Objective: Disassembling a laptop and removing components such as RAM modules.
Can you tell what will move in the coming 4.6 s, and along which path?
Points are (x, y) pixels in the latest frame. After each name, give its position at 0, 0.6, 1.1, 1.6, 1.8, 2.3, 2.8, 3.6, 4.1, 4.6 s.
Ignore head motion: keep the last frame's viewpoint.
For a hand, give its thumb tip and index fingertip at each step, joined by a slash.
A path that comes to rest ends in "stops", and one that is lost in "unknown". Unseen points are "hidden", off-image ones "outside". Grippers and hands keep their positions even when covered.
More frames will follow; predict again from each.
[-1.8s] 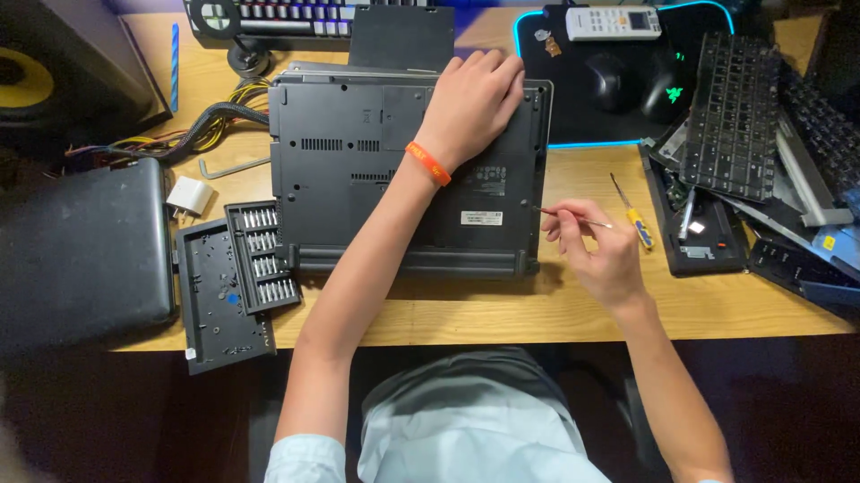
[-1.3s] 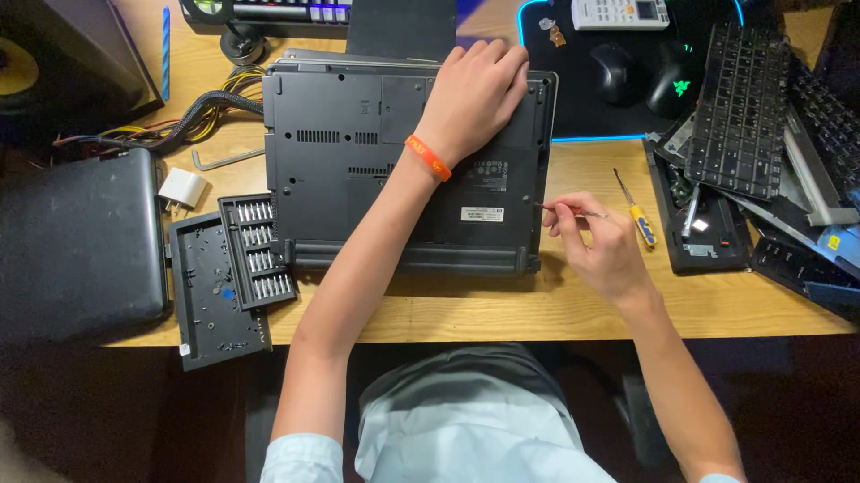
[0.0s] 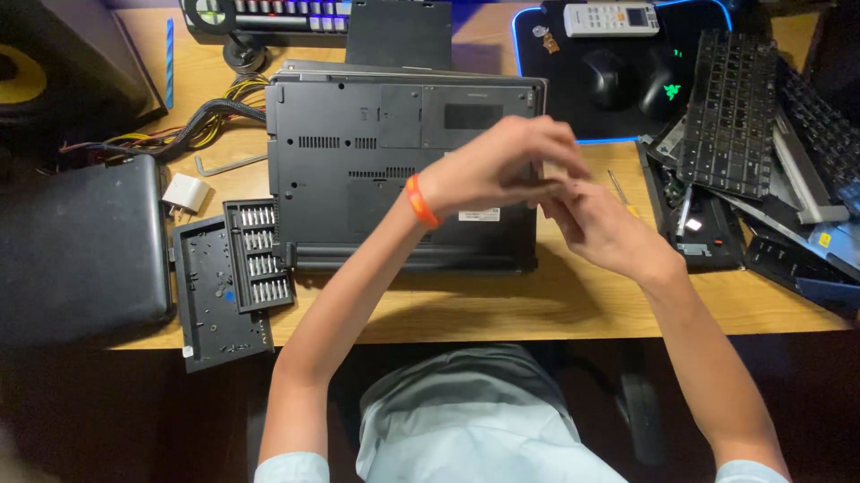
thin red screwdriver: (570, 196) hidden hidden hidden hidden hidden (556, 193) hidden hidden (548, 193)
left hand: (569, 195)/(588, 178) (561, 216)/(577, 203) (558, 204)/(561, 195) (545, 203)/(558, 189) (546, 204)/(550, 191) (546, 201)/(537, 183) (547, 207)/(559, 185) (544, 209)/(547, 192) (547, 210)/(552, 200) (549, 215)/(538, 195)
right hand: (547, 206)/(538, 197) (545, 215)/(552, 200) (544, 206)/(541, 196) (546, 210)/(538, 200) (537, 213)/(537, 196) (537, 203)/(547, 198) (544, 210)/(540, 197) (546, 192)/(551, 185) stops

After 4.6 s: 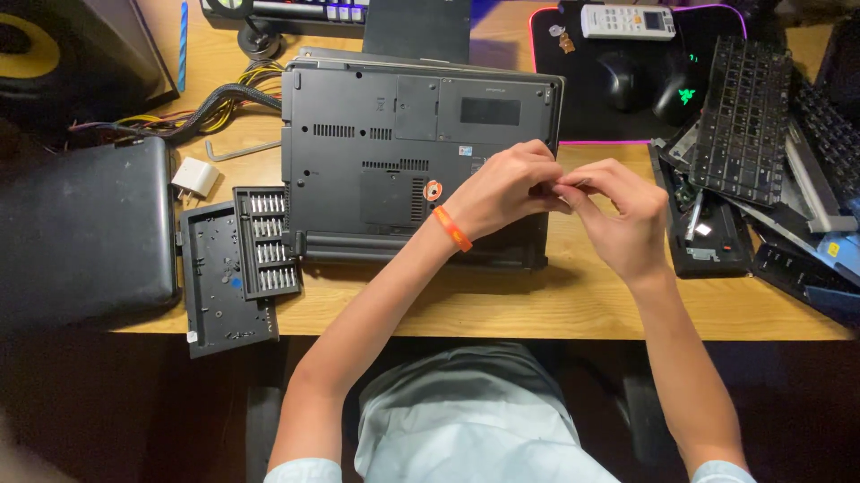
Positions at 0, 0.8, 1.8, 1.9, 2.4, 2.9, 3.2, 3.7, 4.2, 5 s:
thin red screwdriver: (567, 186) hidden (576, 186) (589, 184) (572, 194) (567, 195) (558, 198) (567, 193) (575, 189) (566, 191)
left hand: (565, 209)/(556, 188) (557, 205)/(546, 192) (563, 215)/(551, 194) (562, 194)/(562, 177) (535, 142)/(549, 136) (540, 195)/(559, 178) (535, 215)/(547, 201) (553, 204)/(556, 190) (558, 208)/(558, 189) (546, 205)/(569, 165)
right hand: (562, 186)/(570, 178) (557, 191)/(568, 177) (566, 195)/(568, 186) (588, 180)/(582, 173) (568, 193)/(559, 189) (558, 197)/(550, 190) (549, 203)/(544, 199) (562, 198)/(547, 194) (558, 187)/(563, 180) (555, 200)/(543, 182)

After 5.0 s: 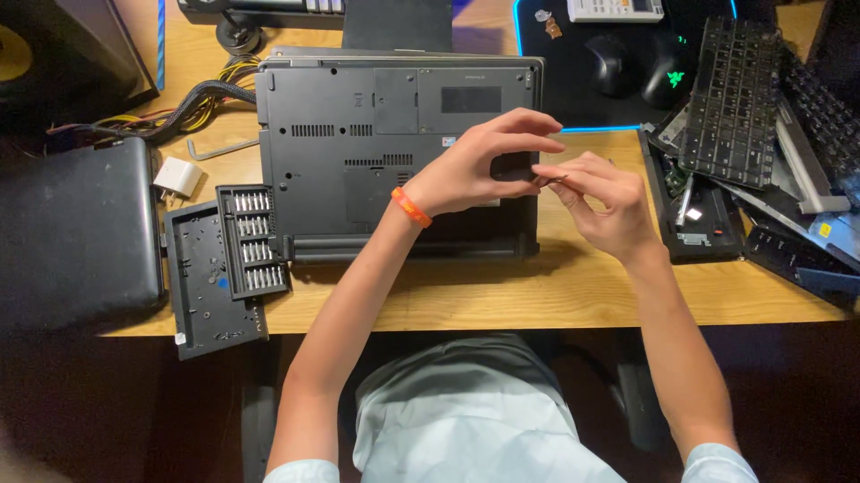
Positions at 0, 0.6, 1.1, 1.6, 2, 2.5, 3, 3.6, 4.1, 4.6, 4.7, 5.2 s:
thin red screwdriver: (560, 178) hidden hidden hidden hidden hidden (564, 179) (616, 155) (619, 158) (612, 160) (611, 160) (625, 162)
left hand: (540, 194)/(562, 151) (551, 189)/(568, 171) (550, 191)/(554, 179) (551, 198)/(542, 178) (555, 190)/(555, 178) (553, 201)/(554, 172) (550, 181)/(553, 172) (541, 163)/(548, 155) (553, 181)/(554, 156) (552, 186)/(556, 169) (553, 185)/(556, 168) (357, 233)/(358, 219)
right hand: (549, 187)/(537, 170) (553, 185)/(576, 148) (548, 191)/(563, 151) (539, 194)/(551, 180) (545, 200)/(551, 181) (541, 199)/(548, 179) (544, 193)/(549, 179) (601, 161)/(591, 158) (615, 163)/(599, 158) (603, 167)/(589, 163) (602, 167)/(588, 163) (604, 149)/(589, 146)

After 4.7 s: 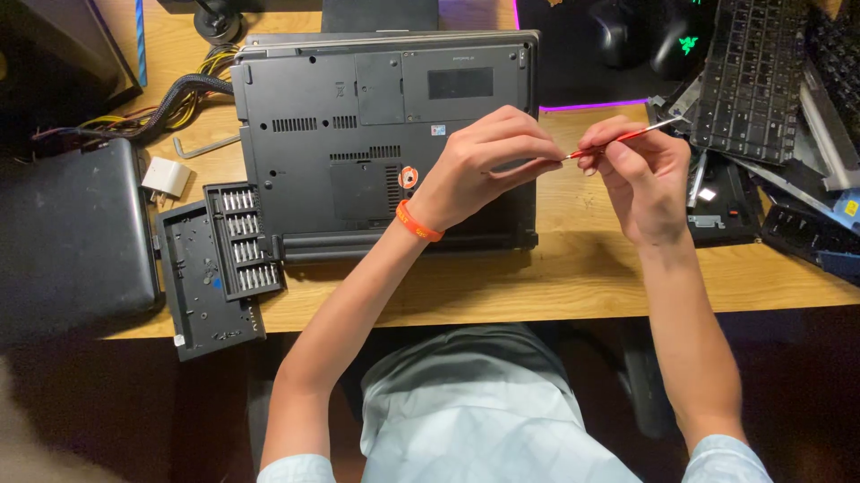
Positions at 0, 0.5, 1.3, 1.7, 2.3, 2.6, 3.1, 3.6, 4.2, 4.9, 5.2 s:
silver laptop with black underside: (390, 150) (390, 150) (390, 150) (394, 148) (473, 159) (470, 264) (481, 262) (474, 253) (478, 255) (480, 243) (478, 241)
thin red screwdriver: (622, 140) (640, 140) (544, 132) (556, 154) (573, 184) (582, 201) (573, 196) (568, 184) (585, 192) (591, 225) (596, 229)
left hand: (556, 171)/(558, 152) (345, 231)/(343, 218) (219, 228)/(176, 193) (288, 170)/(276, 155) (317, 217)/(293, 159) (317, 242)/(325, 231) (338, 283)/(356, 246) (338, 277)/(358, 233) (332, 350)/(358, 305) (373, 364)/(367, 308) (368, 356)/(367, 306)
right hand: (612, 148)/(597, 143) (616, 127)/(599, 124) (539, 153)/(530, 122) (505, 164)/(501, 129) (589, 197)/(614, 143) (595, 233)/(591, 213) (601, 226)/(573, 203) (609, 216)/(570, 189) (620, 287)/(573, 198) (602, 330)/(591, 234) (599, 327)/(593, 237)

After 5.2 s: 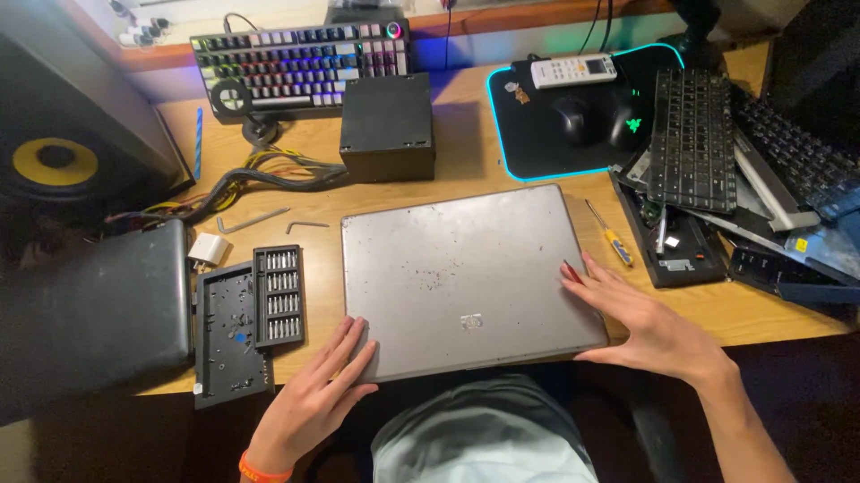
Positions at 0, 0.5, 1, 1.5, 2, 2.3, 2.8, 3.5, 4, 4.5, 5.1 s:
silver laptop with black underside: (468, 282) (471, 286) (466, 270) (454, 236) (453, 218) (454, 218) (457, 219) (456, 222) (453, 227) (455, 227) (461, 226)
thin red screwdriver: (570, 272) (582, 270) (585, 191) (601, 96) (580, 70) (563, 85) (556, 96) (550, 171) (550, 213) (593, 221) (582, 199)
left hand: (374, 390)/(374, 341) (363, 391)/(360, 339) (329, 297)/(323, 262) (290, 126)/(293, 125) (306, 69)/(305, 56) (308, 63)/(309, 43) (312, 64)/(310, 41) (431, 367)/(453, 308) (412, 355)/(438, 312) (421, 344)/(432, 309) (418, 342)/(432, 307)
right hand: (584, 363)/(566, 278) (593, 362)/(579, 278) (609, 269)/(589, 206) (592, 92)/(583, 98) (559, 78)/(559, 57) (547, 95)/(544, 72) (540, 109)/(535, 90) (560, 204)/(552, 167) (566, 268)/(545, 221) (599, 279)/(585, 227) (583, 245)/(575, 201)

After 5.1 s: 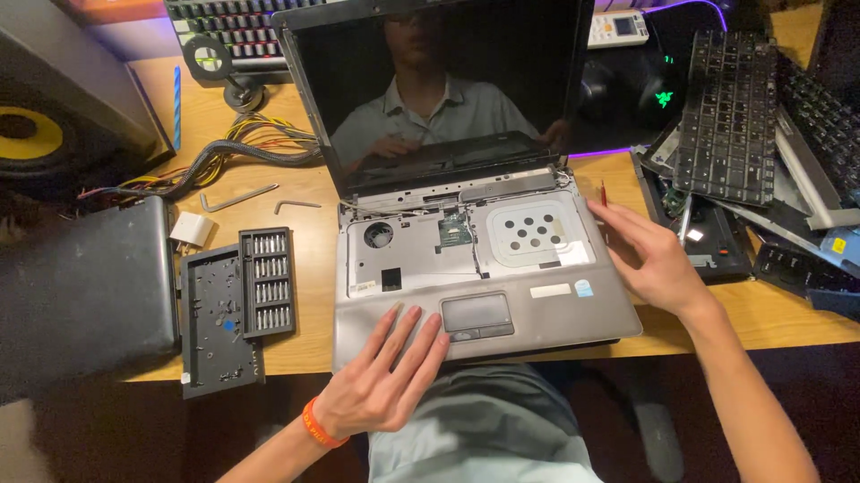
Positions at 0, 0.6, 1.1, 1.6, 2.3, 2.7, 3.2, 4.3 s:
silver laptop with black underside: (466, 228) (469, 214) (465, 202) (460, 211) (455, 226) (450, 221) (445, 212) (455, 214)
thin red screwdriver: (603, 197) (621, 176) (624, 154) (625, 181) (599, 250) (562, 259) (575, 228) hidden
left hand: (421, 365)/(435, 328) (392, 308)/(419, 266) (375, 262)/(412, 226) (393, 297)/(417, 257) (412, 344)/(424, 313) (404, 317)/(418, 283) (371, 287)/(392, 253) (384, 298)/(398, 270)
right hand: (602, 248)/(595, 199) (609, 232)/(609, 188) (619, 192)/(611, 166) (614, 215)/(609, 186) (604, 312)/(592, 241) (571, 270)/(568, 264) (578, 250)/(566, 227) (525, 335)/(513, 317)

